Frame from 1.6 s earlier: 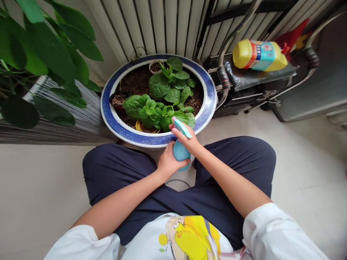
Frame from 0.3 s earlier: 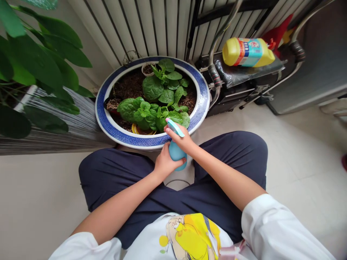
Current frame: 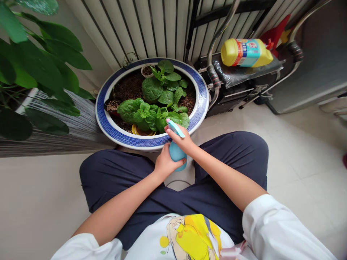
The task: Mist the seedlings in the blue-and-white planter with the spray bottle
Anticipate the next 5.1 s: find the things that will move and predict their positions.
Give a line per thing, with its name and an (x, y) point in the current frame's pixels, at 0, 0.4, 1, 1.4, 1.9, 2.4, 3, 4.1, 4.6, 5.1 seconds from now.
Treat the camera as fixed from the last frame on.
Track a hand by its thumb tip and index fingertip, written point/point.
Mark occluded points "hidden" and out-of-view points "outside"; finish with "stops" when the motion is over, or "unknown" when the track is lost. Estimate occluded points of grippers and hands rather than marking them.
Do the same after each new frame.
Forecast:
light blue spray bottle: (177, 149) (178, 149) (178, 149) (178, 149) (178, 149) (177, 149) (161, 137) (154, 145) (150, 145) (151, 145)
left hand: (184, 159)/(173, 146) (185, 159)/(173, 146) (185, 159)/(174, 147) (185, 159)/(174, 146) (185, 159)/(174, 145) (185, 158)/(173, 144) (168, 144)/(159, 132) (148, 122)/(148, 123) (145, 121)/(145, 119) (145, 122)/(146, 123)
right hand: (167, 130)/(166, 131) (167, 130)/(170, 135) (166, 132)/(165, 130) (165, 131)/(165, 131) (168, 129)/(168, 135) (167, 129)/(169, 136) (163, 150)/(163, 118) (157, 163)/(153, 136) (152, 164)/(153, 138) (153, 164)/(152, 138)

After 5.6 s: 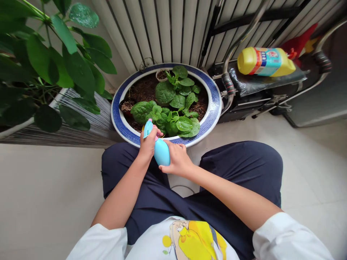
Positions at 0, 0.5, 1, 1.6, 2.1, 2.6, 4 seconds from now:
light blue spray bottle: (160, 149) (161, 149) (160, 147) (161, 148) (164, 148) (166, 160) (169, 162)
left hand: (158, 126)/(157, 123) (158, 126)/(155, 119) (159, 127)/(156, 121) (161, 125)/(160, 125) (165, 129)/(166, 127) (173, 134)/(175, 138) (180, 137)/(181, 141)
right hand: (161, 167)/(163, 141) (160, 166)/(163, 141) (160, 165)/(163, 140) (160, 166)/(164, 141) (164, 164)/(165, 140) (161, 175)/(170, 150) (164, 176)/(173, 154)

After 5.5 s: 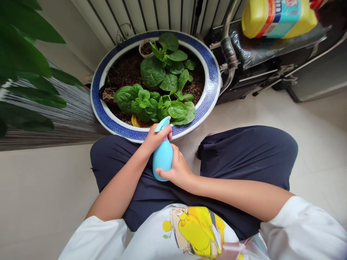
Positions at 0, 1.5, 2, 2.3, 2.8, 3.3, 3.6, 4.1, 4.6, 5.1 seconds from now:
light blue spray bottle: (163, 153) (162, 155) (162, 155) (162, 155) (162, 155) (162, 155) (163, 154) (161, 151) (160, 142) (173, 169)
left hand: (172, 127)/(172, 134) (175, 130)/(173, 137) (175, 130)/(173, 138) (174, 131)/(173, 137) (175, 131)/(174, 138) (175, 131)/(175, 135) (173, 129)/(173, 135) (172, 122)/(173, 123) (154, 168)/(164, 135) (174, 189)/(172, 164)
right hand: (158, 170)/(167, 145) (157, 171)/(167, 147) (156, 171)/(167, 146) (156, 172)/(167, 147) (155, 172)/(167, 147) (156, 170)/(167, 147) (157, 170)/(167, 147) (156, 166)/(165, 143) (155, 154)/(164, 134) (171, 154)/(173, 141)

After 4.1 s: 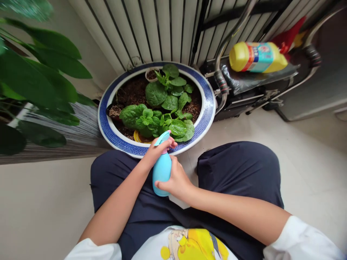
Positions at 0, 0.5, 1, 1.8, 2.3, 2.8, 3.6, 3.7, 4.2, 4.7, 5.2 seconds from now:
light blue spray bottle: (162, 167) (162, 158) (173, 186) (191, 172) (196, 173) (199, 170) (198, 172) (200, 173) stops
left hand: (173, 139)/(174, 139) (156, 184)/(165, 150) (174, 208)/(172, 180) (201, 189)/(188, 168) (207, 190)/(192, 169) (208, 189)/(193, 166) (204, 188)/(192, 166) (206, 190)/(194, 167) (205, 186)/(194, 165) (206, 188)/(194, 167) (205, 184)/(193, 166)
right hand: (157, 182)/(166, 158) (157, 170)/(165, 149) (171, 170)/(174, 156) (181, 148)/(180, 146) (187, 148)/(187, 150) (190, 150)/(190, 153) (182, 154)/(182, 155) (189, 152)/(188, 154) (190, 150)/(188, 152) (187, 153)/(186, 155) (188, 150)/(187, 153)

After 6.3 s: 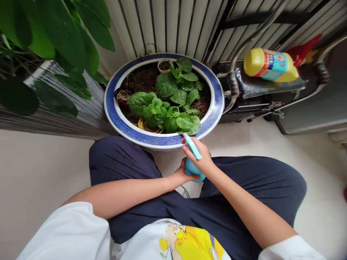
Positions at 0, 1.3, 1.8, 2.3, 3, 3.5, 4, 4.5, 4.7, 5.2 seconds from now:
light blue spray bottle: (194, 162) (175, 162) (169, 151) (165, 148) (160, 147) (154, 150) stops
left hand: (200, 178)/(190, 156) (181, 162)/(169, 119) (172, 134)/(174, 127) (163, 124)/(161, 122) (159, 125)/(155, 120) (147, 124)/(152, 126) (149, 124)/(148, 128) (153, 124)/(153, 125) (152, 125)/(153, 123) (158, 126)/(157, 125)
right hand: (184, 147)/(182, 141) (171, 168)/(173, 148) (164, 160)/(169, 140) (157, 154)/(165, 141) (154, 155)/(162, 142) (149, 158)/(157, 143) (148, 158)/(155, 140) (149, 157)/(158, 143) (147, 158)/(157, 142) (148, 158)/(159, 145)

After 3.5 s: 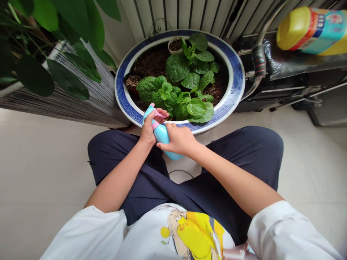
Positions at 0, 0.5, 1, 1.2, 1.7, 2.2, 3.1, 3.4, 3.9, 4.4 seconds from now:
light blue spray bottle: (163, 136) (163, 137) (163, 135) (162, 135) (165, 136) (166, 139) (161, 136) (161, 136) (168, 137) (191, 124)
left hand: (156, 110)/(161, 112) (158, 109)/(157, 114) (162, 109)/(163, 110) (161, 111)/(162, 109) (168, 112)/(166, 111) (171, 117)/(169, 116) (165, 110)/(162, 109) (164, 112)/(158, 104) (171, 111)/(171, 108) (188, 150)/(186, 118)
right hand: (158, 144)/(166, 130) (157, 145)/(164, 127) (158, 144)/(167, 130) (156, 144)/(166, 129) (157, 144)/(168, 132) (158, 144)/(168, 133) (154, 146)/(161, 127) (155, 146)/(161, 129) (160, 143)/(165, 127) (188, 121)/(192, 107)

